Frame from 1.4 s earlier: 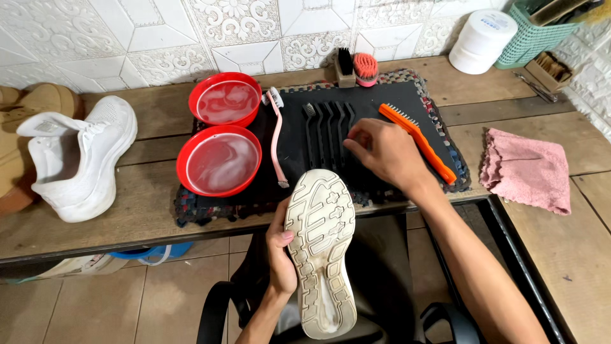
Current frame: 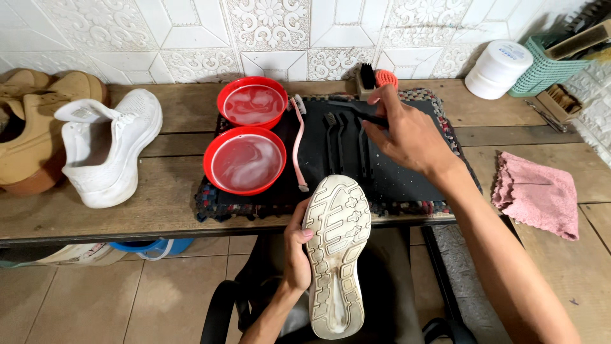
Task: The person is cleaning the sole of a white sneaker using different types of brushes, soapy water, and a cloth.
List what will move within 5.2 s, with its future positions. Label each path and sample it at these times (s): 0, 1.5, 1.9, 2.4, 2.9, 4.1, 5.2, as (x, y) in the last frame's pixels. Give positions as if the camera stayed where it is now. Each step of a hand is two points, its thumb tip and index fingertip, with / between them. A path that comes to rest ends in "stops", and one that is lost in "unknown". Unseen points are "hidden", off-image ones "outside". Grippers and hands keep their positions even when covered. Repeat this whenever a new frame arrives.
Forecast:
white sneaker: (335, 253) (341, 261) (345, 257) (361, 264) (357, 263) (352, 237) (352, 243)
thin black brush: (361, 113) (302, 144) (392, 160) (401, 184) (391, 189) (395, 219) (408, 202)
left hand: (310, 232)/(324, 199) (314, 236)/(333, 208) (320, 229)/(341, 199) (351, 224)/(368, 192) (344, 221)/(363, 193) (330, 227)/(325, 187) (326, 243)/(326, 208)
right hand: (367, 125)/(375, 105) (325, 143)/(305, 137) (362, 189)/(378, 175) (376, 222)/(388, 207) (364, 223)/(377, 208) (363, 240)/(380, 235) (372, 223)/(384, 211)

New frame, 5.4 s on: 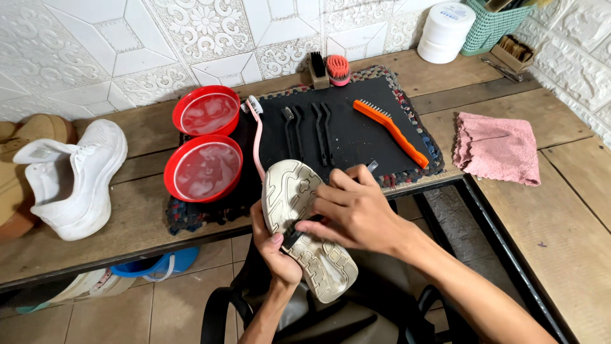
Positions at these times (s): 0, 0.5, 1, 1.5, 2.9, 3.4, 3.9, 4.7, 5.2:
white sneaker: (305, 231) (305, 235) (307, 234) (306, 236) (298, 226) (298, 223) (300, 227) (307, 252) (302, 245)
thin black brush: (329, 205) (336, 188) (344, 170) (354, 158) (345, 188) (359, 176) (362, 177) (346, 181) (332, 206)
left hand: (276, 235)/(278, 200) (278, 237)/(282, 205) (282, 240)/(286, 207) (280, 239)/(285, 205) (266, 217)/(264, 187) (273, 211)/(271, 182) (272, 209)/(276, 183) (307, 204)/(326, 191) (294, 204)/(310, 188)
right hand: (296, 226)/(322, 214) (308, 212)/(323, 200) (310, 194)/(335, 185) (327, 166)/(350, 166) (315, 197)/(340, 204) (329, 182)/(352, 190) (336, 181)/(354, 188) (316, 208)/(344, 200) (305, 238)/(331, 227)

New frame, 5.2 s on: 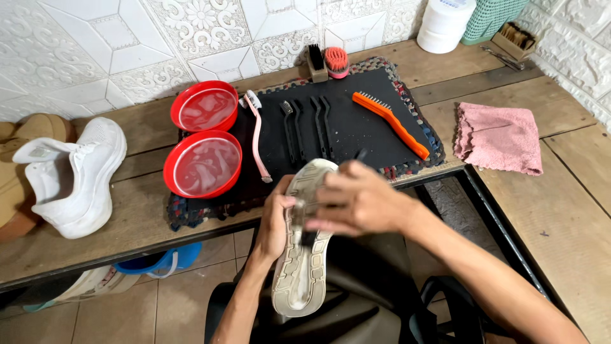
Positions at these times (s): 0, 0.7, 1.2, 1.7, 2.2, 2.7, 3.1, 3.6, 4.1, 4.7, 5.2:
white sneaker: (304, 239) (303, 214) (302, 215) (305, 223) (313, 227) (316, 232) (317, 231) (324, 247) (315, 242) (312, 238) (319, 236)
thin black brush: (332, 199) (348, 183) (364, 165) (360, 175) (350, 188) (341, 198) (369, 161) (359, 155) (350, 165) (386, 130) (385, 134)
pink cloth: (498, 138) (498, 138) (498, 138) (498, 138) (498, 138) (498, 138) (498, 138) (498, 138) (498, 138) (498, 138) (512, 135)
left hand: (295, 198)/(310, 181) (270, 195)/(276, 166) (272, 213)/(266, 177) (277, 227)/(270, 187) (282, 232)/(284, 197) (290, 235)/(290, 198) (291, 235)/(293, 201) (307, 210)/(317, 184) (291, 206)/(304, 182) (283, 210)/(292, 184) (288, 211)/(306, 193)
right hand: (305, 231)/(332, 220) (313, 198)/(343, 199) (336, 163)/(356, 172) (332, 174)/(351, 185) (323, 188)/(347, 202) (312, 204)/(339, 212) (338, 156)/(361, 172) (323, 168)/(351, 170) (318, 183)/(341, 183) (375, 130)/(379, 128) (476, 117)/(511, 103)

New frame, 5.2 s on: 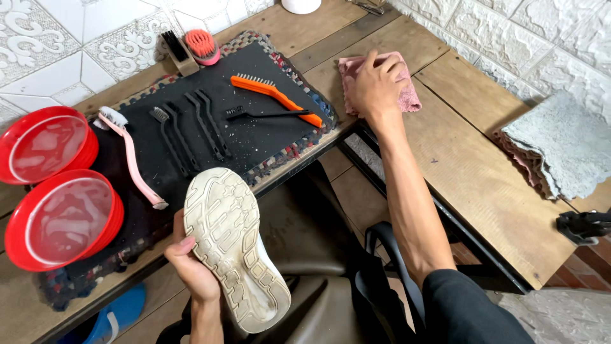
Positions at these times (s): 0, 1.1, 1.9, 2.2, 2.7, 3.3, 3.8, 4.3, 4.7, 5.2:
white sneaker: (233, 248) (243, 249) (214, 259) (208, 264) (221, 249) (204, 244) (209, 244) (191, 251) (174, 241) (200, 245)
pink cloth: (380, 84) (232, 153) (292, 162) (183, 261) (222, 227) (209, 249) (162, 221) (254, 173) (164, 291) (142, 195)
left hand: (185, 238)/(203, 209) (204, 244)/(217, 206) (175, 262)/(179, 215) (139, 275)/(163, 224) (190, 254)/(181, 214) (177, 252)/(165, 209) (179, 260)/(163, 213) (158, 283)/(147, 234) (160, 249)/(107, 233) (186, 255)/(165, 211)
right hand: (351, 73)/(376, 52) (267, 160)/(255, 141) (308, 157)/(323, 180) (230, 305)/(204, 279) (237, 233)/(219, 226) (206, 280)/(209, 272) (230, 219)/(198, 181) (282, 126)/(306, 161) (203, 326)/(192, 320) (187, 230)/(168, 198)

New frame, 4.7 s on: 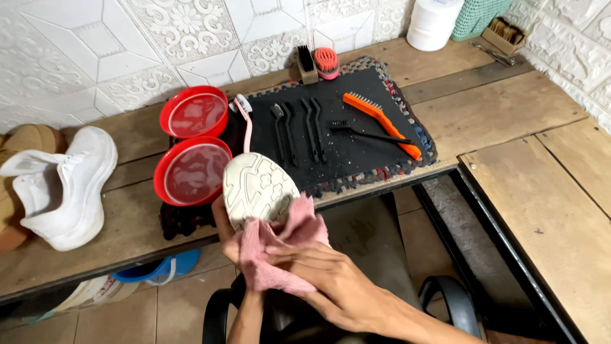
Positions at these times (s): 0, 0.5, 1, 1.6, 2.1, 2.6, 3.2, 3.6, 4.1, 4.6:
white sneaker: (270, 215) (295, 225) (284, 234) (266, 220) (301, 222) (294, 218) (290, 203) (296, 225) (280, 214) (287, 227)
pink cloth: (284, 247) (309, 168) (395, 252) (299, 239) (387, 121) (317, 236) (285, 226) (395, 170) (296, 244) (501, 68)
left hand: (259, 217)/(227, 190) (284, 228)/(276, 188) (239, 207)/(267, 177) (228, 201)/(245, 186) (260, 202)/(267, 176) (259, 204)/(260, 181) (258, 212)/(263, 188) (264, 228)/(267, 192) (257, 227)/(249, 191) (248, 234)/(257, 195)
right hand: (299, 288)/(280, 282) (295, 208)/(289, 177) (378, 213)/(411, 233) (311, 292)/(289, 260) (392, 157)/(385, 184) (349, 236)/(374, 261) (297, 273)/(309, 279) (405, 142)/(429, 181) (313, 281)/(305, 273) (478, 77)/(512, 74)

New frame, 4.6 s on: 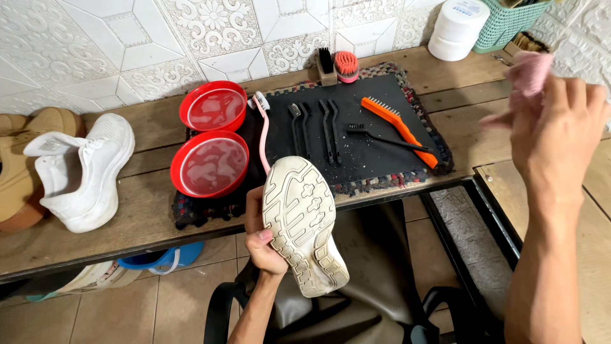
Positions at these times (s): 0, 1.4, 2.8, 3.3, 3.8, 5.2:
white sneaker: (304, 226) (303, 236) (297, 236) (300, 242) (291, 243) (318, 256)
pink cloth: (525, 84) (504, 112) stops
long orange brush: (400, 126) (385, 124) (203, 96) (175, 148) (153, 145) (301, 224)
left hand: (265, 231)/(276, 193) (257, 194)/(276, 182) (249, 184)/(267, 180) (256, 186)/(278, 175) (257, 188)/(282, 188) (310, 187)/(325, 205)
right hand: (505, 91)/(541, 90) (393, 138)/(408, 135) (229, 101)/(226, 95) (222, 146)/(220, 141) (220, 142)/(212, 135) (307, 189)/(335, 211)

